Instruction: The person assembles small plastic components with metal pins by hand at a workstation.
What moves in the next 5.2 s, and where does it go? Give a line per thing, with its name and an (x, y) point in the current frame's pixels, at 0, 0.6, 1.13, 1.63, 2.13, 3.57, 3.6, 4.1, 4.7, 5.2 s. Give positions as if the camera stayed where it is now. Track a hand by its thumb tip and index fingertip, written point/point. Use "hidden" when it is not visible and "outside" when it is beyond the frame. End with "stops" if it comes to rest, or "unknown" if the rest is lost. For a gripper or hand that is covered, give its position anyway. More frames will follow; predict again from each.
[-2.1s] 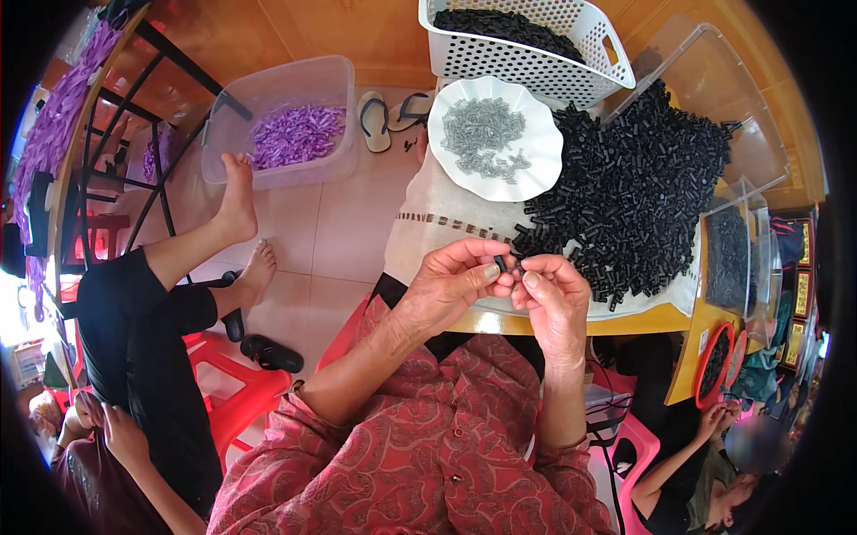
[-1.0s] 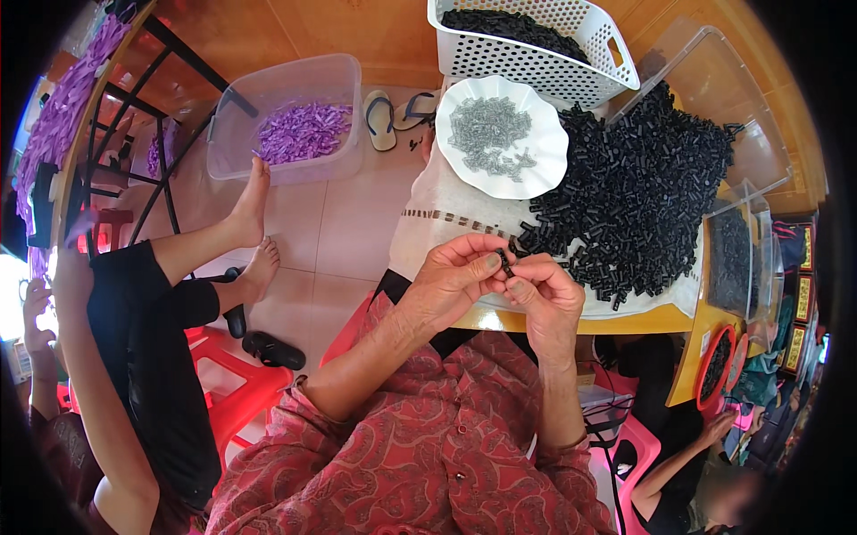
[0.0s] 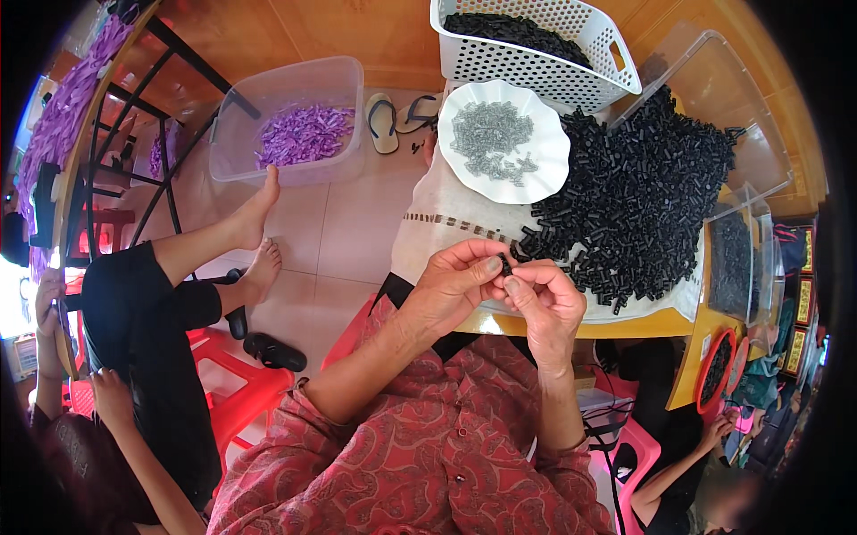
left hand: (490, 262)/(503, 247) (492, 262)/(503, 248) (492, 265)/(502, 250) (493, 266)/(502, 251) (490, 263)/(503, 249) (498, 274)/(514, 242) (500, 277)/(516, 243) (507, 297)/(516, 251) (508, 289)/(518, 247) (498, 269)/(510, 242)
right hand: (512, 284)/(517, 275) (510, 282)/(516, 276) (510, 283)/(515, 278) (509, 281)/(515, 279) (507, 282)/(514, 276) (508, 284)/(518, 259) (509, 284)/(520, 260) (505, 287)/(523, 267) (511, 284)/(523, 262) (507, 286)/(514, 257)

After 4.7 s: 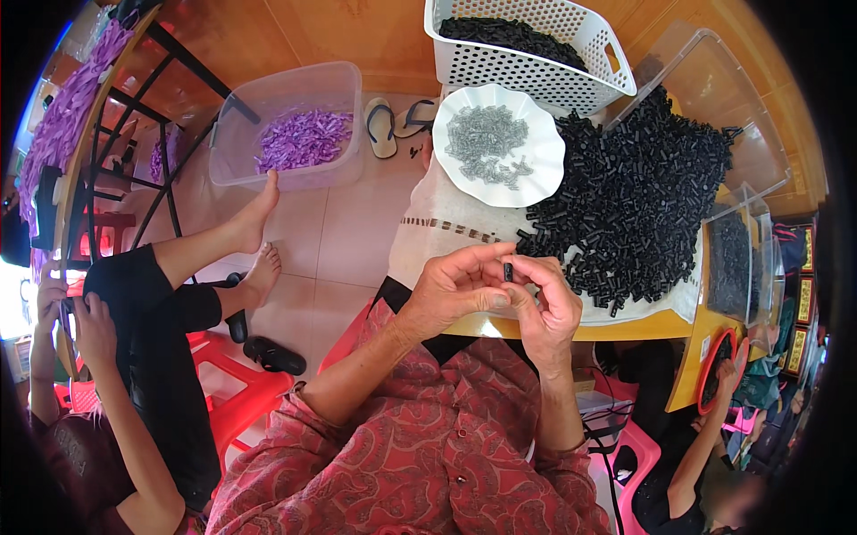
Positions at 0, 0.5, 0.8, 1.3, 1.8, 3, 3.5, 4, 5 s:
small black plastic clip piece: (509, 272) (501, 273) (499, 264) (497, 261) (477, 239) (460, 206) hidden hidden hidden
left hand: (503, 292)/(513, 250) (493, 271)/(505, 245) (494, 272)/(505, 246) (494, 273)/(501, 252) (468, 238)/(478, 223) (452, 207)/(462, 186) (487, 20)/(473, 12) (467, 150)/(471, 137) (489, 290)/(491, 275)
right hand: (506, 287)/(518, 265) (502, 288)/(508, 260) (503, 285)/(512, 259) (505, 282)/(510, 263) (497, 277)/(499, 269) (493, 283)/(493, 275) (479, 303)/(478, 296) (577, 276)/(582, 269) (573, 276)/(573, 267)

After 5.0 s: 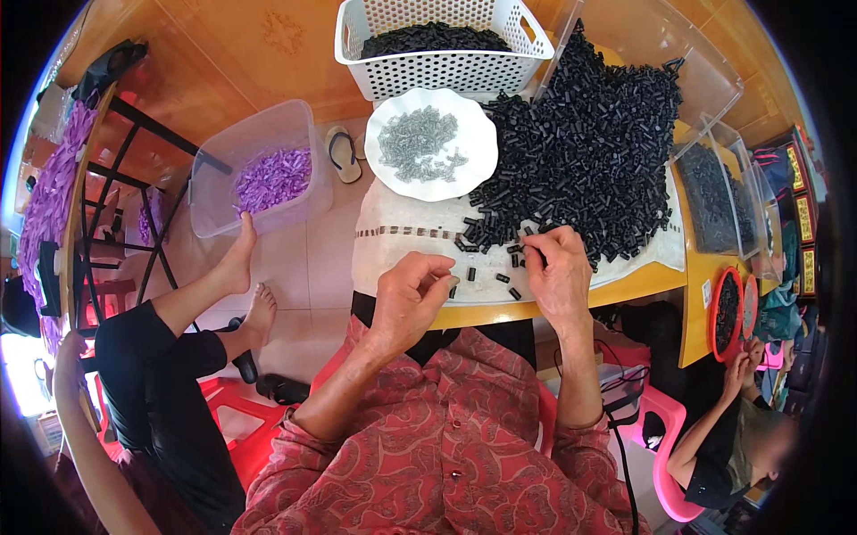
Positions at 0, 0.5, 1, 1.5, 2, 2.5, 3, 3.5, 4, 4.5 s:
small black plastic clip piece: (471, 274) (472, 277) (476, 265) (480, 271) (461, 258) (441, 250) (444, 248) (443, 242) (430, 234) (427, 240)
small black plastic clip piece: (522, 243) (520, 251) (518, 250) (502, 275) (493, 255) hidden hidden hidden hidden hidden
left hand: (449, 282)/(448, 268) (467, 284)/(473, 263) (470, 278)/(480, 255) (472, 281)/(485, 252) (457, 268)/(465, 245) (440, 259)/(443, 240) (441, 256)/(444, 238) (438, 249)/(444, 230) (420, 239)/(424, 218) (416, 247)/(423, 223)
right hand: (534, 251)/(532, 242) (525, 256)/(528, 246) (524, 251)/(527, 244) (513, 272)/(511, 261) (504, 255)/(500, 252) (478, 192)/(467, 177) (479, 195)/(473, 187) (473, 205)/(474, 199) (463, 242)/(466, 238) (451, 245)/(453, 244)

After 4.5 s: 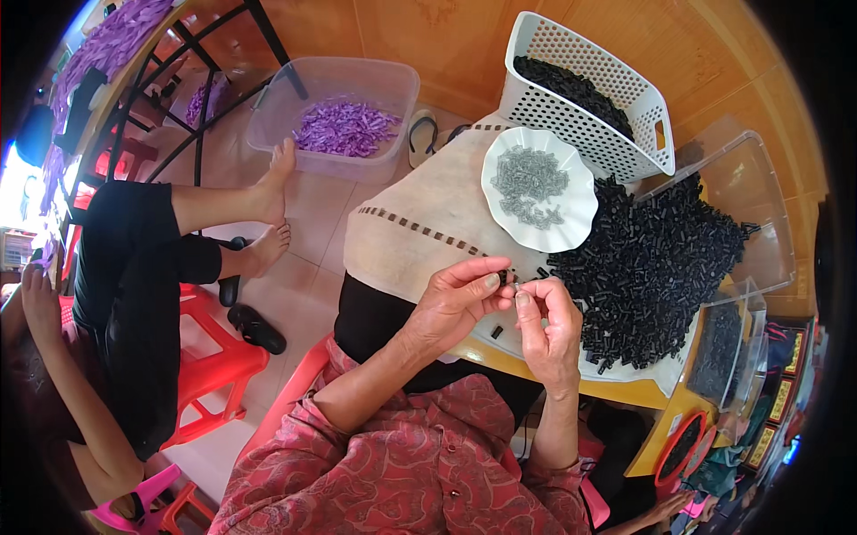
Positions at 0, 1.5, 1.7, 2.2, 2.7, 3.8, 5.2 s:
small black plastic clip piece: (502, 277) (503, 298) stops
left hand: (490, 278)/(505, 260) (492, 290)/(507, 287) (489, 287)/(506, 285) (490, 288)/(507, 286) (491, 286)/(507, 286) (498, 310)/(508, 301) (494, 300)/(506, 289)
right hand: (524, 294)/(525, 293) (529, 303)/(528, 303) (526, 308)/(524, 300) (521, 310)/(525, 302) (515, 308)/(519, 303) (519, 313)/(520, 309) (513, 315)/(518, 304)

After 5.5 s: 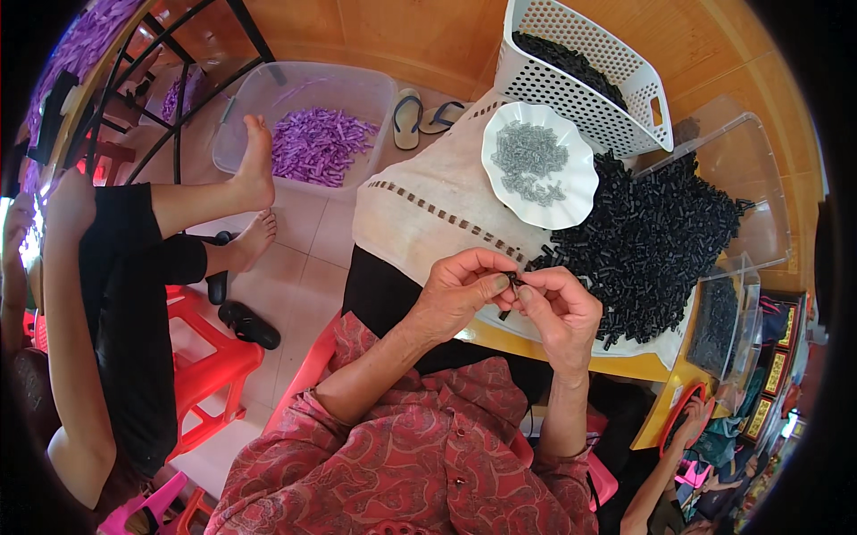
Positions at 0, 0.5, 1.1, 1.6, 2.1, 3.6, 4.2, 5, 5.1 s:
left hand: (501, 279)/(512, 267) (503, 283)/(514, 270) (505, 286)/(513, 275) (502, 286)/(509, 270) (499, 282)/(510, 268) (507, 301)/(516, 256) (504, 300)/(514, 260) (510, 276)/(520, 249) (510, 272)/(519, 246)
right hand: (524, 293)/(527, 281) (524, 291)/(527, 279) (524, 287)/(526, 282) (518, 296)/(523, 286) (518, 296)/(524, 286) (509, 295)/(521, 268) (510, 294)/(523, 275) (518, 293)/(529, 264) (520, 292)/(532, 263)

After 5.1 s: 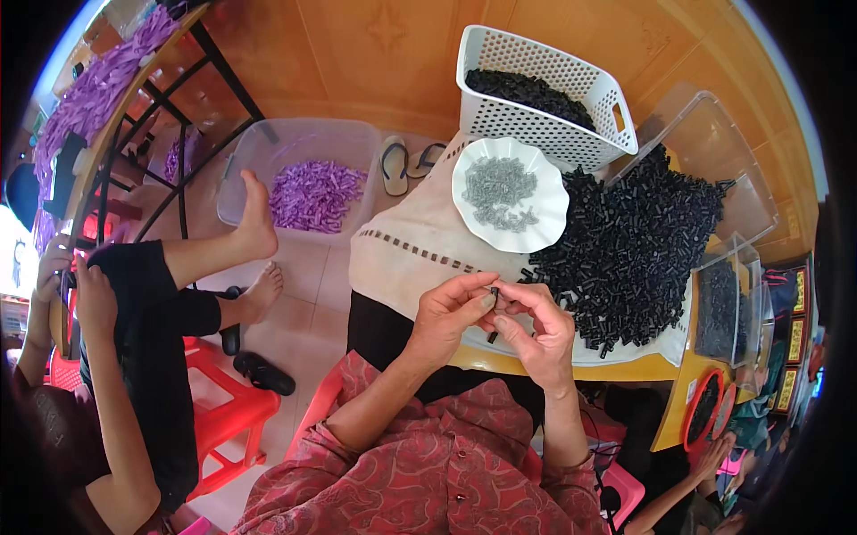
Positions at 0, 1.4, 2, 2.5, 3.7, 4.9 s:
small black plastic clip piece: hidden (550, 324) (543, 323) (534, 309) (518, 299) hidden
left hand: (490, 300)/(497, 275) (514, 255)/(515, 249) (508, 290)/(512, 283) (499, 277)/(506, 264) (511, 260)/(506, 234) (520, 255)/(514, 235)
right hand: (502, 317)/(508, 289) (496, 346)/(498, 342) (545, 331)/(554, 326) (537, 316)/(541, 311) (521, 311)/(524, 297) unknown

